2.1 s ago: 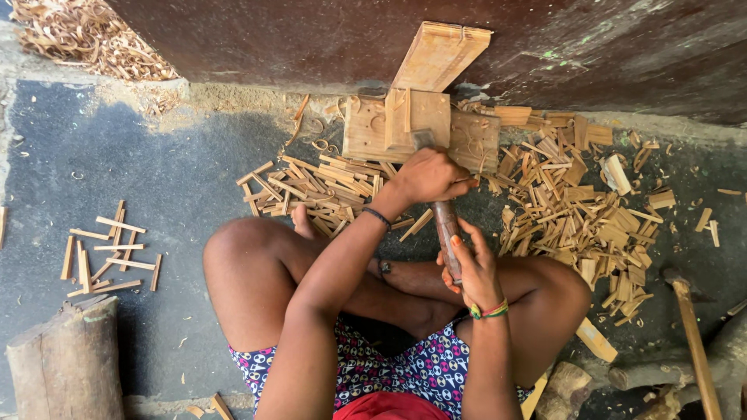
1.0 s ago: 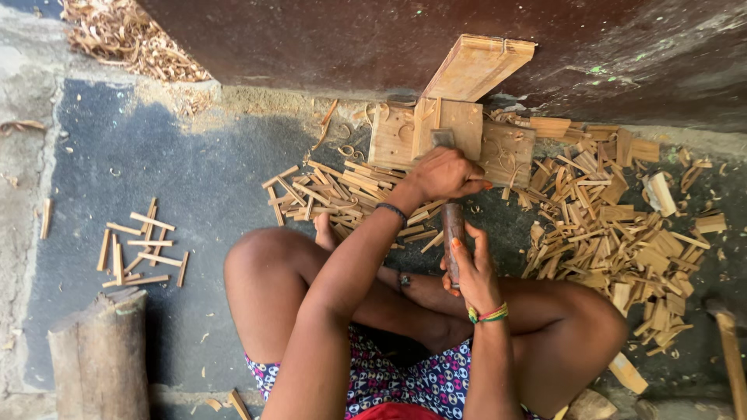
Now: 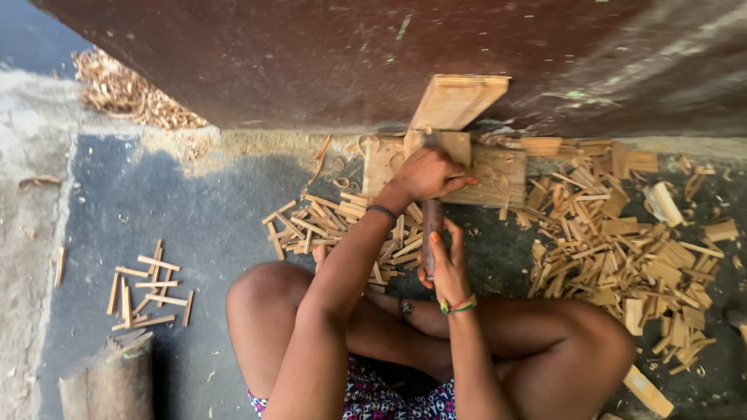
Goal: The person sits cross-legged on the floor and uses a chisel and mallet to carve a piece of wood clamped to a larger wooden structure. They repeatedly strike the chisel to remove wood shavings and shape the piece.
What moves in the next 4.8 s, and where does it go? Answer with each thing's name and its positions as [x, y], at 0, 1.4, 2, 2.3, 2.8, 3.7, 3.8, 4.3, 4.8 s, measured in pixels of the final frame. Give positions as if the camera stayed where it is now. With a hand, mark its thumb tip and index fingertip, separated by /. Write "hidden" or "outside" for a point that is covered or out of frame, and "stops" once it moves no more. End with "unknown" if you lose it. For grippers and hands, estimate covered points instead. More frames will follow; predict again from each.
wide chisel with wooden handle: [432, 202] [624, 341] [607, 340] [596, 333] [594, 326] [604, 328] [606, 328] [587, 317] [596, 325]
thin wooden stick: hidden [424, 166] [224, 198] [72, 294] [15, 309] stops
left hand: [471, 183]/[459, 181] [400, 185]/[401, 177] [195, 269]/[185, 261] [67, 347]/[51, 350] [131, 305]/[119, 306] [386, 228]/[391, 214] [390, 221]/[395, 206] [403, 223]/[393, 212] [387, 235]/[378, 237]
right hand: [435, 234]/[435, 221] [589, 377]/[607, 370] [583, 371]/[588, 363] [575, 366]/[583, 361] [576, 363]/[587, 362] [587, 367]/[593, 359] [590, 369]/[596, 361] [578, 361]/[579, 349] [593, 373]/[589, 360]

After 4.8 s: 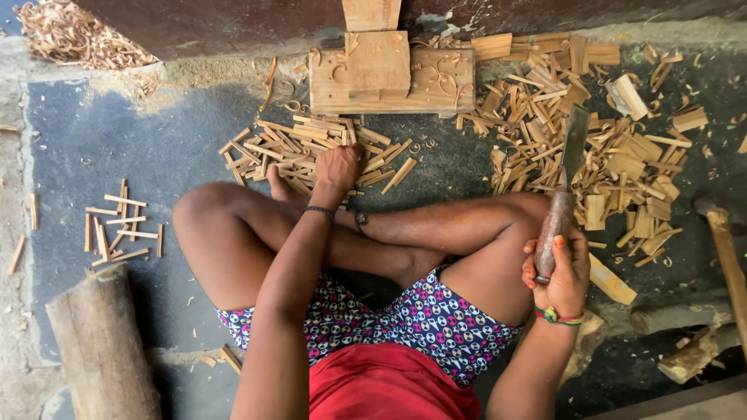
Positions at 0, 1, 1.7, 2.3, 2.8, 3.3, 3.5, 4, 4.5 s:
wide chisel with wooden handle: [565, 191] [565, 190] [567, 184] [567, 184] [551, 195] [435, 161] [402, 157] [401, 151] [400, 151]
thin wooden stick: hidden [352, 130] [378, 63] [368, 52] stops
left hand: [360, 152]/[353, 157] [351, 139]/[353, 143] [378, 55]/[379, 59] [371, 70]/[364, 34] [367, 77]/[355, 54] [402, 97]/[385, 45] [432, 128]/[422, 121] [432, 130]/[416, 129] [432, 126]/[417, 133]
right hand: [563, 237]/[560, 229] [560, 234]/[561, 225] [561, 227]/[561, 218] [556, 227]/[559, 220] [537, 234]/[548, 229] [431, 208]/[459, 176] [408, 201]/[421, 168] [409, 185]/[419, 162] unknown

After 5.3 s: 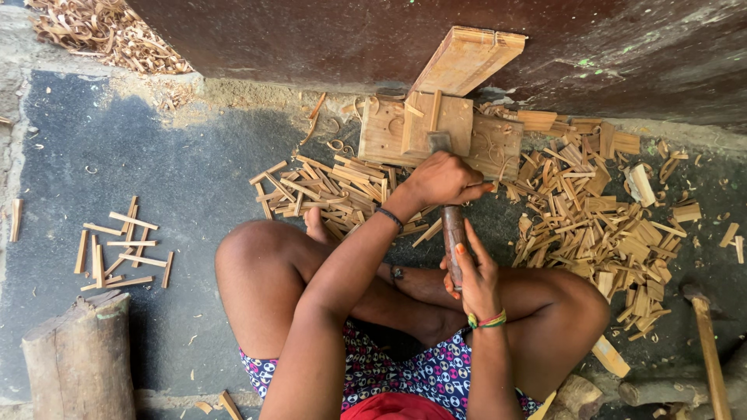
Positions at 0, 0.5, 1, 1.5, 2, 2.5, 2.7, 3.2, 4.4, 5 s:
wide chisel with wooden handle: [451, 209] [444, 209] [439, 206] [437, 200] [433, 191] [434, 189] [434, 177] [431, 172] [482, 216] [451, 221]
left hand: [488, 190]/[467, 190] [484, 188]/[469, 186] [479, 183]/[459, 184] [477, 177]/[457, 178] [473, 174]/[455, 171] [475, 173]/[460, 167] [472, 167]/[466, 162] [476, 153]/[463, 147] [428, 136]/[418, 105] [495, 218]/[485, 197]
right hand: [459, 247]/[465, 221] [455, 243]/[456, 217] [447, 240]/[449, 215] [441, 233]/[446, 209] [435, 223]/[443, 200] [434, 219]/[444, 196] [434, 214]/[442, 192] [433, 199]/[438, 177] [483, 251]/[489, 227] [457, 254]/[458, 228]

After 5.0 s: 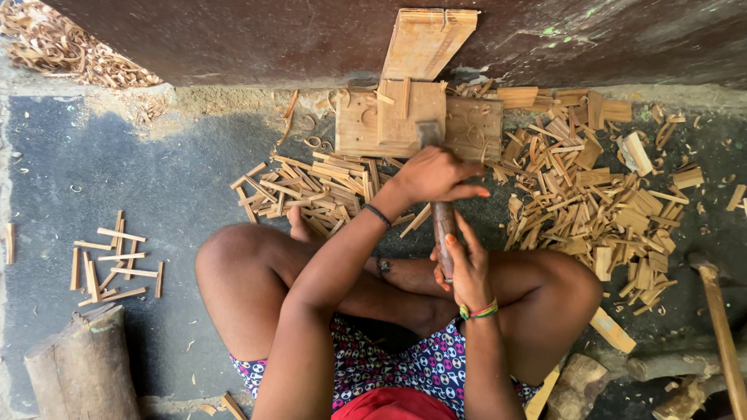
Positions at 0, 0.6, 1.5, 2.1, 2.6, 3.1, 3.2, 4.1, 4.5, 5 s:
wide chisel with wooden handle: [441, 203] [437, 199] [428, 192] [421, 155] [449, 174] [468, 185] [464, 186] [455, 195] [438, 200] [436, 192]
thin wooden stick: [405, 98] [405, 98] [405, 98] hidden hidden [413, 82] [412, 86] [413, 91] stops
left hand: [484, 196]/[475, 176] [478, 182]/[456, 181] [471, 171]/[454, 171] [463, 132]/[440, 137] [408, 90]/[399, 70] [409, 90]/[390, 85] [414, 95]/[393, 95] [452, 129]/[423, 107] [486, 186]/[461, 178] [481, 169]/[455, 171]
right hand: [449, 237]/[451, 211] [447, 234]/[448, 208] [436, 228]/[439, 203] [426, 192]/[432, 170] [453, 209]/[454, 192] [469, 223]/[474, 205] [467, 226]/[471, 206] [462, 233]/[461, 215] [451, 232]/[444, 215] [450, 224]/[443, 208]

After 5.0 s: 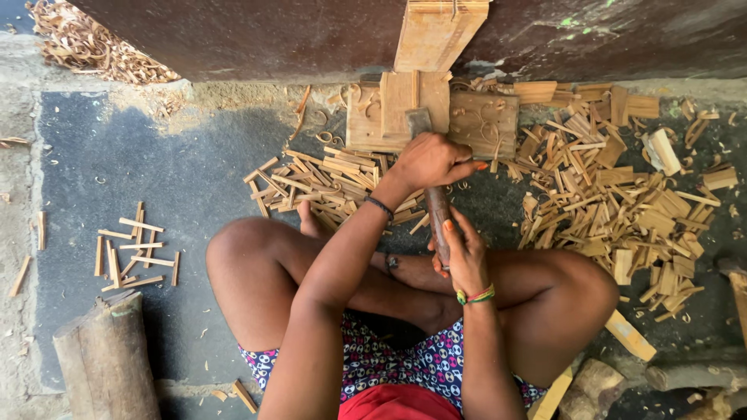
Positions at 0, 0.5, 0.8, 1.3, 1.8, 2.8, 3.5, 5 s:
wide chisel with wooden handle: [434, 189] [432, 182] [435, 176] [432, 155] [453, 154] [475, 203] [458, 211] [449, 194]
left hand: [480, 168]/[454, 169] [478, 159]/[457, 159] [480, 154]/[457, 154] [481, 131]/[474, 121] [422, 136]/[412, 116] [425, 124]/[430, 108] [503, 199]/[496, 173] [500, 179]/[467, 173]
right hand: [447, 222]/[442, 205] [449, 212]/[441, 198] [449, 207]/[443, 191] [439, 184]/[433, 171] [460, 194]/[447, 184] [480, 239]/[475, 222] [465, 247]/[468, 226] [453, 229]/[456, 211]

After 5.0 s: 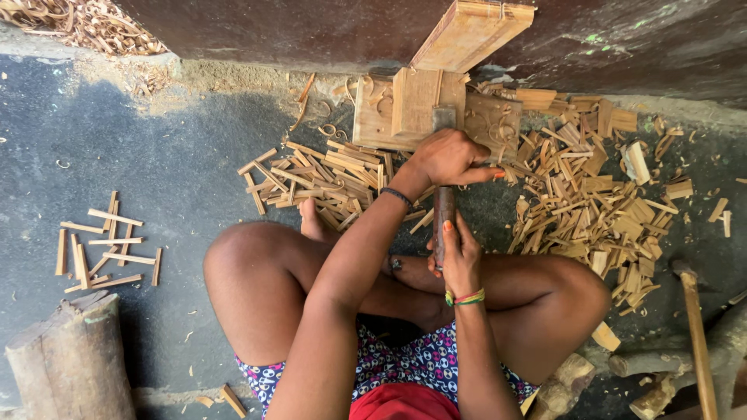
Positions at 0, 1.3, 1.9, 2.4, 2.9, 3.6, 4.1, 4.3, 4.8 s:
wide chisel with wooden handle: [445, 188] [488, 175] [470, 207] [475, 212] [458, 204] [454, 197] [449, 183] [449, 171] [437, 150]
left hand: [498, 176]/[463, 168] [446, 137]/[436, 122] [507, 197]/[487, 185] [518, 209]/[492, 199] [505, 190]/[477, 188] [501, 182]/[465, 179] [502, 169]/[469, 169] [502, 156]/[469, 158] [492, 139]/[465, 135]
right hand: [448, 223]/[448, 205] [496, 211]/[478, 212] [473, 240]/[470, 222] [479, 246]/[480, 226] [467, 236]/[462, 217] [462, 230]/[458, 212] [457, 216]/[450, 202] [455, 205]/[450, 190] [442, 184]/[432, 175]

